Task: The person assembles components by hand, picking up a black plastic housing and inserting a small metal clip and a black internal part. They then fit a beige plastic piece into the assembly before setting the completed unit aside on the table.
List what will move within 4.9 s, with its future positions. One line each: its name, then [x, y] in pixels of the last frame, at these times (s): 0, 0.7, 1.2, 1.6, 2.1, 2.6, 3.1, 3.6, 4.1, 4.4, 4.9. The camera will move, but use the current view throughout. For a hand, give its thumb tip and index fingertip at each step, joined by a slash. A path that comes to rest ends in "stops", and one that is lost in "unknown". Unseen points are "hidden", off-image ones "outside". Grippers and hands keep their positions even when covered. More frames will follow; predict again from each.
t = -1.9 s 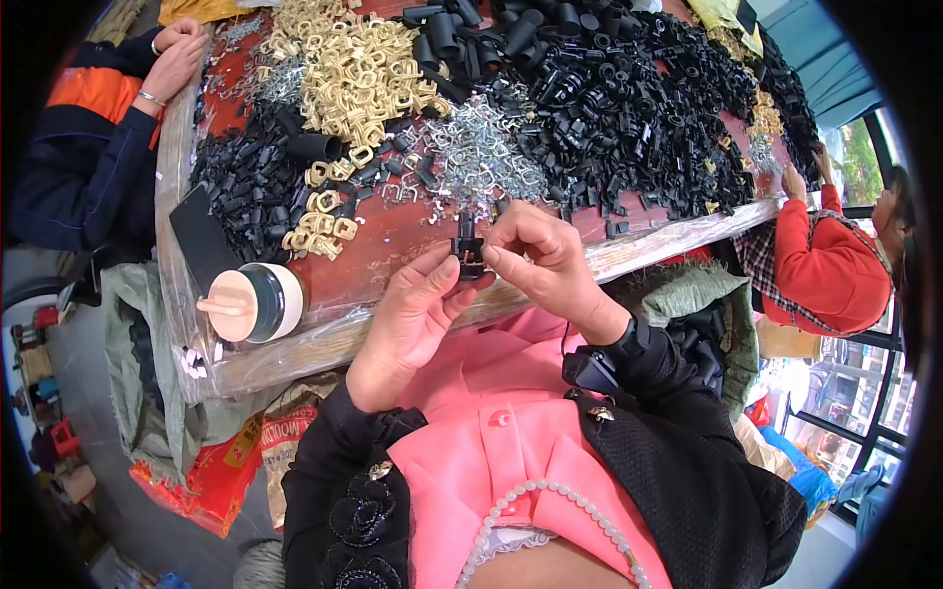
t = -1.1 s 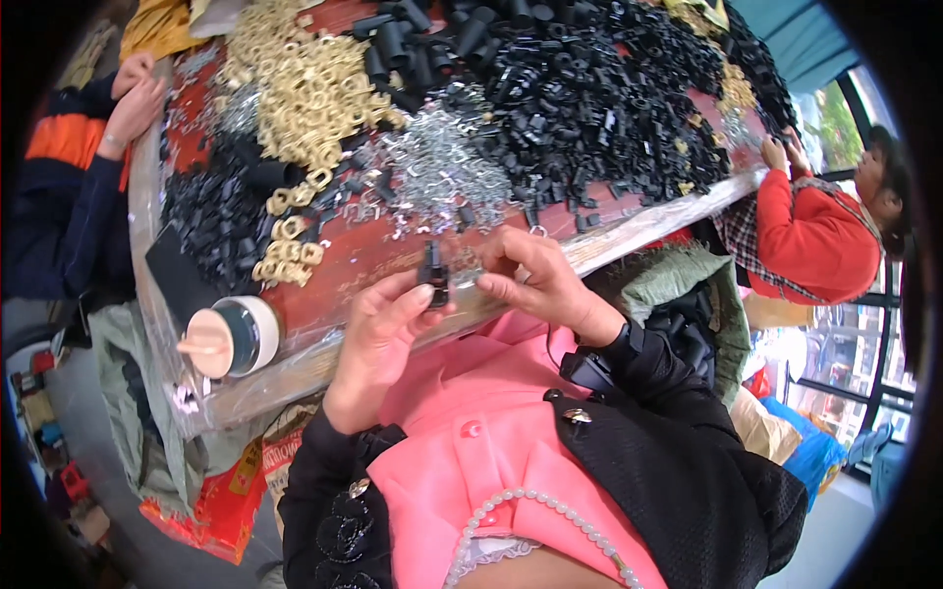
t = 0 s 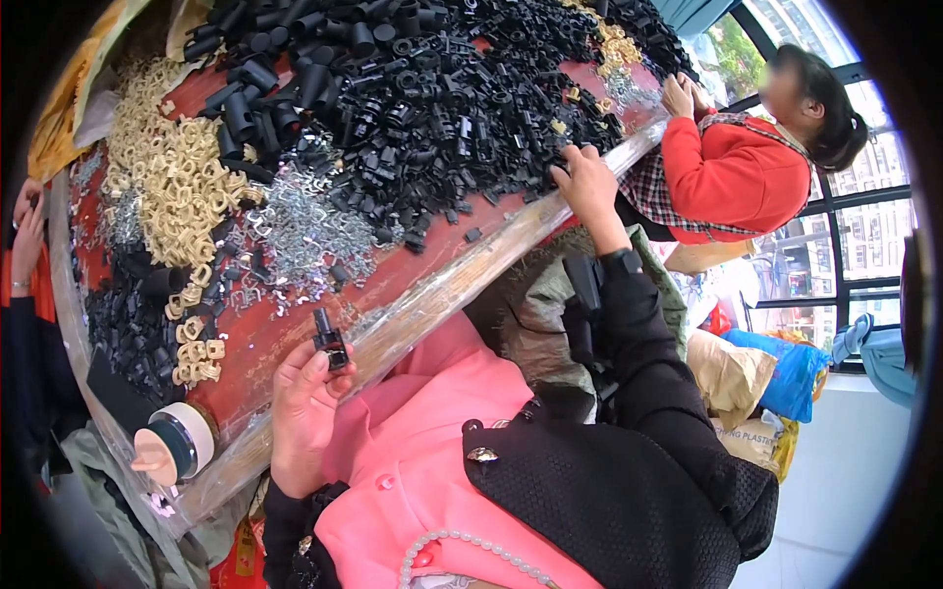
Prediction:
black plastic inner housing with stem: [330, 342] [330, 343] [348, 318] [357, 308] [382, 306] [400, 288] [398, 288] [394, 280] [377, 290] [368, 288] [352, 283]
beige plastic piece: hidden [531, 164] [423, 248] [363, 319] [391, 307] [401, 300] [403, 296] [397, 290] [378, 307] [370, 304] [355, 299]
left hand: [317, 357]/[327, 339] [317, 356]/[326, 338] [340, 338]/[349, 320] [356, 334]/[362, 315] [375, 327]/[379, 308] [396, 312]/[405, 298] [395, 299]/[402, 289] [386, 290]/[393, 283] [372, 304]/[372, 293] [374, 305]/[380, 297] [370, 304]/[389, 300]
right hand: [554, 168]/[566, 160] [530, 154]/[532, 154] [439, 231]/[434, 232] [377, 307]/[376, 304] [398, 285]/[380, 278] [407, 284]/[406, 277] [468, 247]/[476, 225] [451, 240]/[461, 224] [417, 315]/[417, 303] [402, 331]/[404, 316] [395, 320]/[397, 291]

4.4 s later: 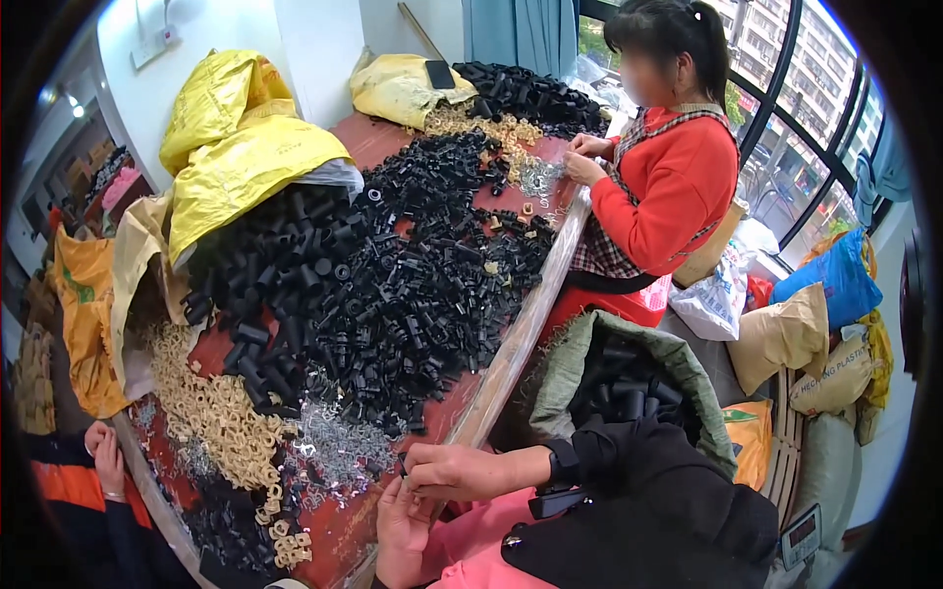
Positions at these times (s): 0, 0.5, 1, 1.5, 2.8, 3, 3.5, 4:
black plastic inner housing with stem: [396, 472] [383, 473] [369, 474] [381, 469] [418, 507] [425, 512] hidden hidden
beige plastic piece: [402, 483] [389, 483] [375, 484] [382, 479] [415, 508] [424, 511] hidden hidden
left hand: [404, 483]/[407, 475] [397, 485]/[411, 477] [362, 486]/[377, 477] [372, 480]/[385, 470] [415, 510]/[412, 498] [425, 514]/[423, 502] [410, 497]/[413, 488] [416, 503]/[416, 494]
right hand: [423, 497]/[420, 487] [416, 491]/[406, 473] [367, 342]/[353, 325] [331, 271]/[331, 249] [448, 517]/[417, 494] [454, 518]/[424, 497] [438, 511]/[416, 486] [438, 523]/[408, 491]

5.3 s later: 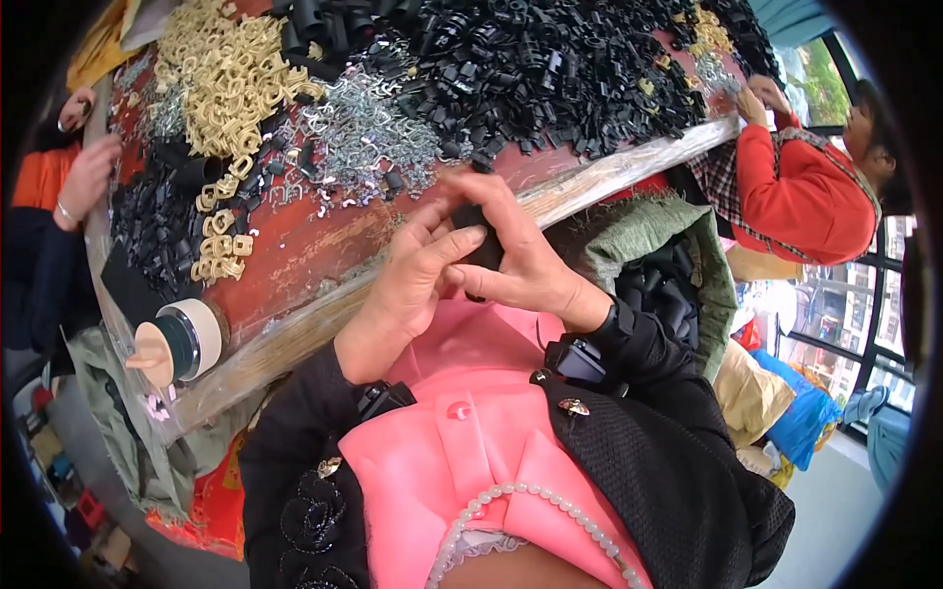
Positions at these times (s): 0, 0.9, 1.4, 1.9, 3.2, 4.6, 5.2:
black plastic inner housing with stem: hidden hidden hidden hidden hidden [410, 184] [354, 234]
left hand: [477, 232]/[476, 201] [408, 240]/[413, 209] [371, 237]/[372, 205] [353, 228]/[352, 220] [327, 226]/[333, 223] [387, 183]/[412, 181] [335, 241]/[357, 226]
right hand: [460, 255]/[454, 193] [501, 210]/[486, 194] [419, 192]/[425, 179] [371, 216]/[374, 239] [434, 41]/[433, 35] [436, 191]/[427, 182] [378, 236]/[367, 229]

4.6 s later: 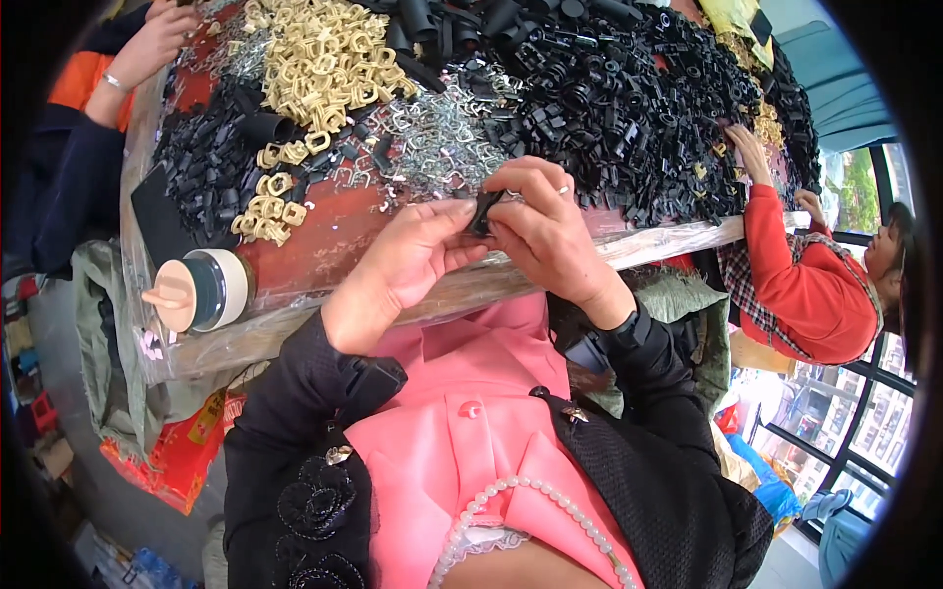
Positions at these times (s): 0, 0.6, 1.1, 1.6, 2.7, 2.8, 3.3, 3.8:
black plastic inner housing with stem: [485, 212] [420, 242] [332, 248] [310, 250] [318, 233] [335, 235] [423, 228] [420, 224]
left hand: [463, 204]/[485, 209] [400, 243]/[422, 235] [309, 258]/[333, 243] [291, 262]/[315, 246] [307, 251]/[323, 234] [315, 248]/[329, 232] [395, 236]/[421, 216] [392, 232]/[424, 230]
right hand: [506, 226]/[504, 216] [443, 252]/[437, 243] [355, 212]/[333, 200] [373, 169]/[377, 157] [458, 116]/[470, 115] [463, 124]/[477, 125] [442, 214]/[441, 224] [446, 243]/[445, 238]

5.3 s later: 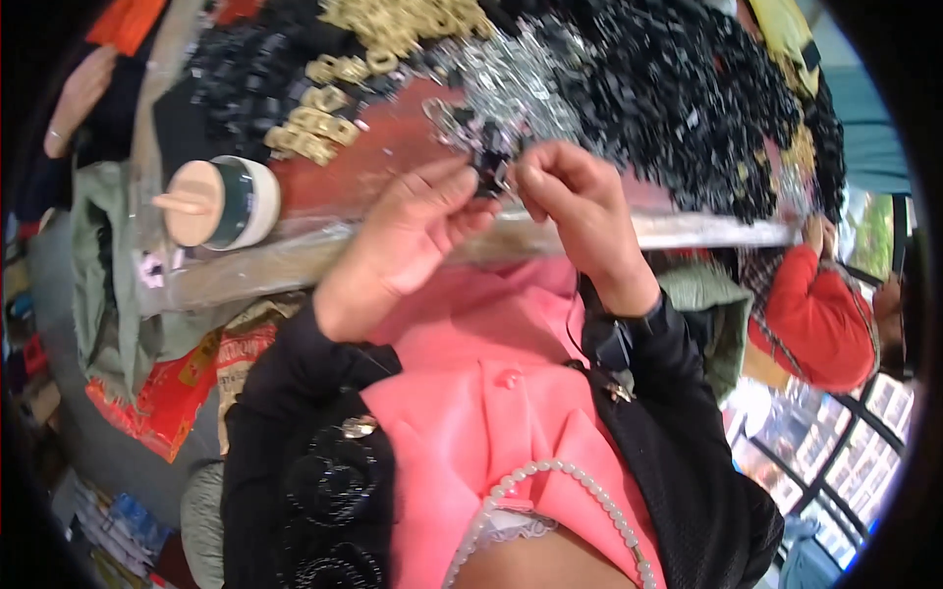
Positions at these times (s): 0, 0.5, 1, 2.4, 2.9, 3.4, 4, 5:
black plastic inner housing with stem: [491, 165] [508, 190] [499, 209] [407, 183] [430, 156] [510, 165] [488, 191] [535, 203]
small metal clip: [505, 177] [508, 198] hidden hidden hidden hidden hidden hidden
beige plastic piece: hidden hidden hidden hidden [482, 147] [558, 162] [485, 202] [531, 198]
left hand: [461, 170]/[491, 164] [478, 195]/[504, 188] [478, 215]/[503, 213] [395, 201]/[417, 184] [409, 172]/[433, 144] [489, 171]/[506, 163] [466, 193]/[486, 194] [514, 194]/[532, 191]
right hand: [526, 168]/[523, 180] [523, 194]/[529, 191] [516, 222]/[521, 222] [380, 73]/[400, 61] [470, 153]/[470, 149] [569, 151]/[548, 141] [521, 185]/[534, 172] [562, 200]/[546, 184]

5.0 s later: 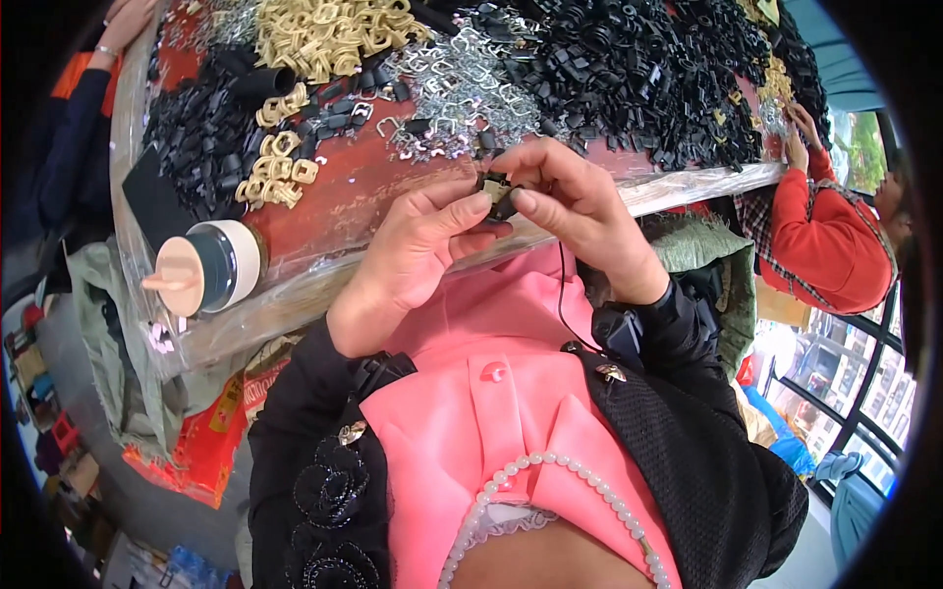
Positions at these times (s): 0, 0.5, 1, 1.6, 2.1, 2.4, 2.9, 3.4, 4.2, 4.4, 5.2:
black plastic inner housing with stem: [497, 196] [488, 202] [463, 185] [457, 173] [458, 170] [467, 196] [461, 206] [466, 221] [462, 184] [477, 189] hidden
beige plastic piece: [494, 191] [480, 206] [450, 186] [446, 176] [442, 174] [451, 194] [458, 197] [468, 215] hidden hidden hidden
black cylindrical shell with strap: hidden hidden hidden hidden [632, 80] [548, 177] [514, 203] [509, 224] [503, 207] [515, 214] [688, 290]
left hand: [474, 192]/[494, 184] [476, 215]/[501, 212] [450, 192]/[466, 190] [451, 183]/[460, 170] [437, 183]/[447, 168] [443, 201]/[453, 184] [455, 199]/[456, 190] [468, 216]/[470, 204] [478, 206]/[451, 140] [494, 223]/[484, 156] [520, 252]/[516, 198]
right hand: [521, 188]/[503, 175] [493, 216]/[498, 186] [546, 62]/[544, 41] outside [637, 68]/[602, 53] [559, 180]/[535, 156] [507, 236]/[497, 174] [505, 246]/[492, 188] [534, 259]/[465, 149] [567, 260]/[469, 158] [678, 303]/[665, 274]

